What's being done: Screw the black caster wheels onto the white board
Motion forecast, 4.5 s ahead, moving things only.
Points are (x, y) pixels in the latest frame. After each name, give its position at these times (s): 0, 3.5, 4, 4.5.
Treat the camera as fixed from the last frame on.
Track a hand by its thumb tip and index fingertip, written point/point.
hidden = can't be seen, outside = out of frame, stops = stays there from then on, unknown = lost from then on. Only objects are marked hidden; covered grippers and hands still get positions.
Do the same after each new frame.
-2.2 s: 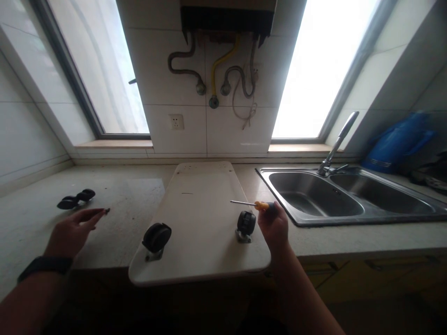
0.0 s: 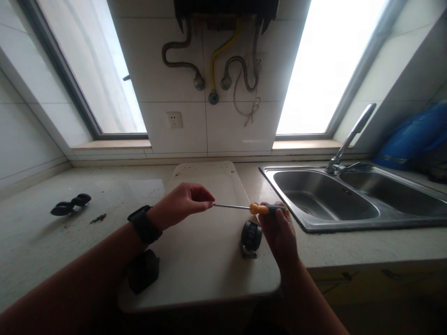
yellow and black screwdriver: (255, 208) (266, 234) (259, 231) (266, 222)
left hand: (215, 206)/(215, 203) (244, 319)/(249, 315) (243, 315)/(250, 327) (234, 305)/(248, 331)
right hand: (278, 209)/(278, 206) (256, 224)/(264, 195) (242, 220)/(244, 180) (252, 203)/(264, 179)

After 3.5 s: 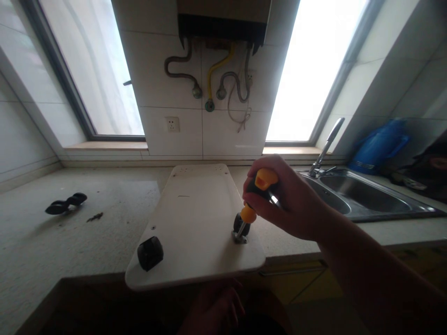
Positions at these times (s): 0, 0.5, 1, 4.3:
yellow and black screwdriver: (251, 207) (247, 205) (252, 201) (243, 221)
left hand: (236, 286)/(240, 289) (235, 283)/(240, 298) (228, 273)/(239, 300) (218, 261)/(223, 285)
right hand: (245, 202)/(250, 181) (235, 198)/(237, 171) (242, 188)/(251, 171) (237, 224)/(249, 212)

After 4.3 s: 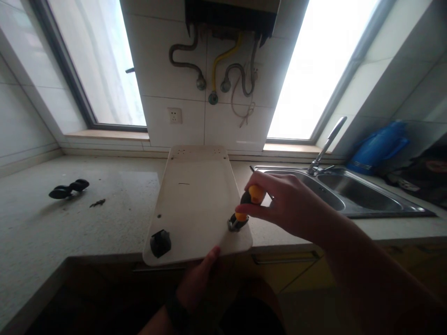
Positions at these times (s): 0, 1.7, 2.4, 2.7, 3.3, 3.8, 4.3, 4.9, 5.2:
yellow and black screwdriver: (244, 207) (244, 210) (239, 210) (245, 210) (247, 213) (243, 212) (244, 212) (243, 216) (248, 213)
black caster wheel: (235, 223) (235, 223) (244, 226) (244, 227) (247, 225) stops
left hand: (217, 246)/(221, 268) (230, 260)/(229, 293) (238, 222)/(237, 224) (240, 225)/(239, 224) (239, 226)/(242, 225) (237, 224)/(241, 223) (241, 226)/(241, 221) (238, 225)/(239, 230) (241, 226)/(239, 226)
right hand: (239, 209)/(250, 199) (241, 225)/(244, 205) (243, 214)/(230, 189) (240, 214)/(250, 202) (257, 209)/(245, 202) (261, 209)/(239, 191) (244, 209)/(257, 204) (261, 213)/(239, 212) (242, 209)/(265, 206)

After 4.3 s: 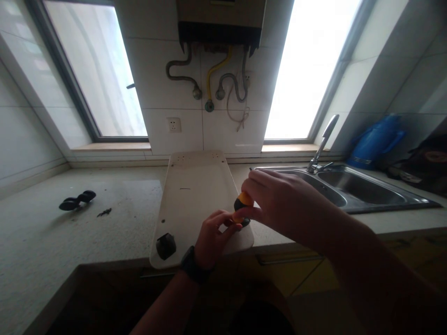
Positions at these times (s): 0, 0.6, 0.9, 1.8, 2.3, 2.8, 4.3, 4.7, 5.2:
black caster wheel: (244, 221) (243, 222) (244, 221) (236, 217) (234, 217) stops
right hand: (240, 207)/(251, 201) (254, 209)/(234, 209) (238, 207)/(259, 203) (244, 215)/(249, 205) (245, 214)/(245, 209) (238, 217)/(231, 201) (240, 210)/(233, 198) (239, 212)/(233, 201) (249, 214)/(234, 205)

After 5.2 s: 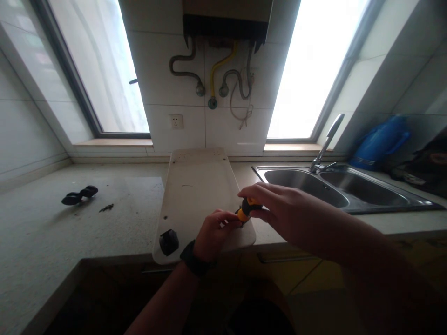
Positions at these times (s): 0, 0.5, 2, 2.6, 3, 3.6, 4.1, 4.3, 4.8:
yellow and black screwdriver: (244, 209) (243, 217) (244, 210) (243, 212) (253, 207) (246, 206) (249, 207) (247, 208) (244, 211)
right hand: (254, 212)/(239, 202) (259, 222)/(233, 220) (248, 209)/(246, 200) (248, 214)/(239, 202) (249, 206)/(261, 199) (250, 210)/(244, 197) (246, 209)/(252, 195) (247, 213)/(242, 190) (249, 215)/(238, 201)

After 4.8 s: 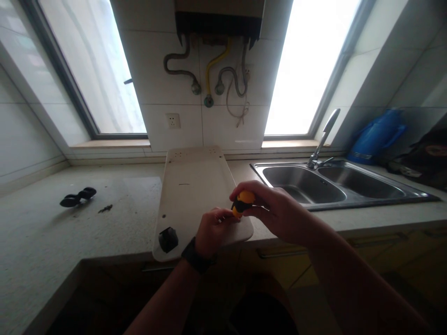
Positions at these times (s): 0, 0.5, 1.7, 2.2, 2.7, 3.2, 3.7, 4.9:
yellow and black screwdriver: (240, 207) (245, 203) (241, 202) (268, 206) (280, 213) (279, 212) (268, 207) (252, 200)
black caster wheel: (234, 208) (235, 205) (237, 212) (238, 215) (240, 215) (237, 209) stops
left hand: (237, 218)/(240, 218) (238, 218)/(240, 215) (237, 217)/(239, 217) (228, 218)/(234, 200) (234, 224)/(246, 204) (231, 217)/(234, 201) (230, 214)/(231, 203) (233, 220)/(245, 211)
right hand: (244, 210)/(233, 196) (247, 205)/(249, 188) (242, 207)/(240, 189) (276, 205)/(282, 184) (289, 215)/(298, 195) (286, 215)/(297, 196) (271, 211)/(280, 192) (254, 196)/(246, 181)

